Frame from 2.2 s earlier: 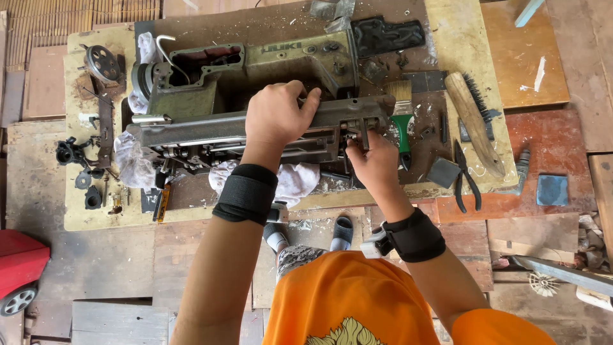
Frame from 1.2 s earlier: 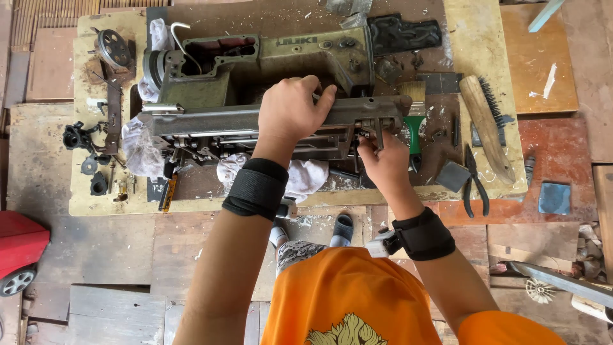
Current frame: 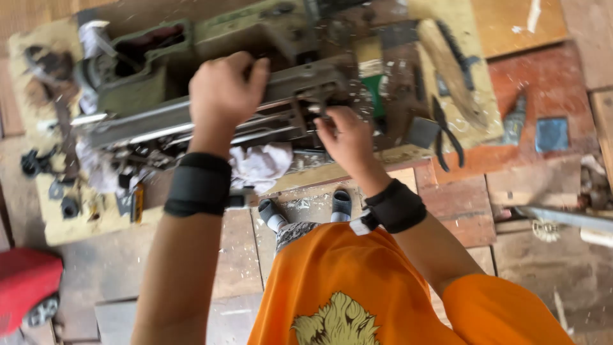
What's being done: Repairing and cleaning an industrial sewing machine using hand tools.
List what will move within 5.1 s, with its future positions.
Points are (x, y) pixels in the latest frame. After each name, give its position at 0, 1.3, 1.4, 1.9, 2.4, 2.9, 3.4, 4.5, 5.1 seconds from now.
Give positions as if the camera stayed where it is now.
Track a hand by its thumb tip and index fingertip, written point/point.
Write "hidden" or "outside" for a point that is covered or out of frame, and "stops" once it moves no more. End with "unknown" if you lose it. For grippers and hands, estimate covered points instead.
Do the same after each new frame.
small round metal rotary hook: (317, 109) (310, 106) (307, 108) (309, 107) (308, 108) (308, 108) (310, 107) (340, 142) (353, 123)
left hand: (262, 61)/(249, 68) (251, 61)/(242, 66) (250, 60)/(240, 67) (250, 61)/(241, 67) (250, 61)/(241, 68) (250, 61)/(239, 68) (251, 61)/(240, 69) (247, 65)/(238, 74) (250, 67)/(239, 80)
right hand: (317, 119)/(325, 112) (308, 112)/(314, 102) (308, 116)/(313, 105) (307, 114)/(316, 107) (307, 119)/(317, 110) (305, 118)/(317, 109) (309, 115)/(315, 108) (338, 151)/(345, 147) (352, 136)/(357, 129)

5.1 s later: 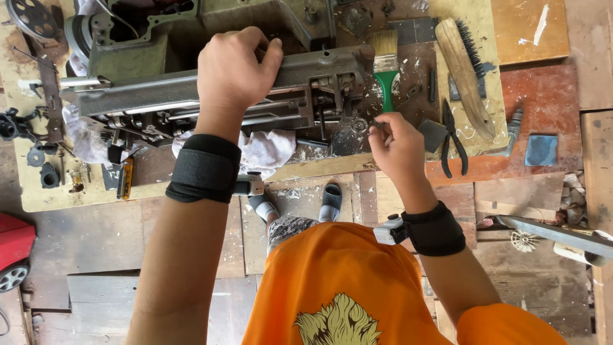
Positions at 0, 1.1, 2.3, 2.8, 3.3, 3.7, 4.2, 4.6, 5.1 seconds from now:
black-handled screwdriver: (312, 143) (312, 147) (334, 141) (363, 146) (363, 132) (360, 132) (369, 113) (367, 113) (364, 111)
left hand: (275, 40)/(261, 54) (279, 39)/(262, 53) (290, 30)/(267, 43) (277, 14)/(254, 31) (279, 24)/(255, 39) (284, 23)/(264, 38) (283, 26)/(262, 45) (284, 29)/(266, 47) (283, 28)/(262, 50)
right hand: (370, 128)/(376, 121) (322, 152)/(323, 138) (343, 151)/(353, 141) (374, 159)/(383, 154) (370, 150)/(378, 145) (369, 144)/(375, 145) (372, 131)/(380, 127) (366, 131)/(377, 124) (362, 129)/(375, 121)

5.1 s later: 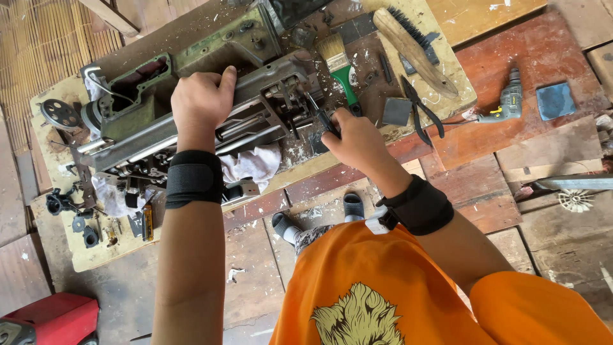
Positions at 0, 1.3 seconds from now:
right hand: (324, 133)/(335, 123) (313, 121)/(327, 122)

